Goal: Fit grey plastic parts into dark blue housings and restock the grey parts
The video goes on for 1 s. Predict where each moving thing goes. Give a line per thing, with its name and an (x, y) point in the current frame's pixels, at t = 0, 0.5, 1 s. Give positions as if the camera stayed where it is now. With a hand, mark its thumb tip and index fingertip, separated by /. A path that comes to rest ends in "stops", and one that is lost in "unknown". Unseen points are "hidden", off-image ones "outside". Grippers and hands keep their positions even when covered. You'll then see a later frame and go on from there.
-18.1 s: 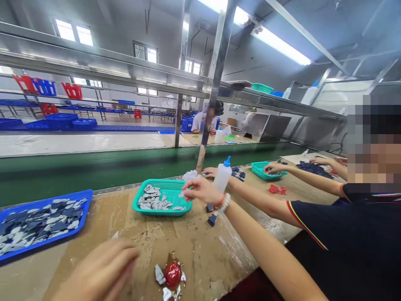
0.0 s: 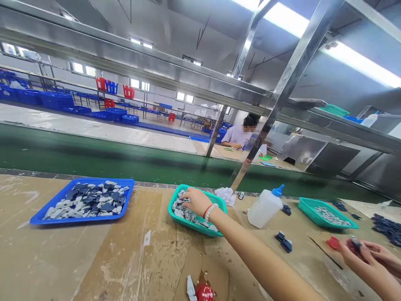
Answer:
right hand: (183, 203)/(181, 200) (184, 195)/(187, 194) outside

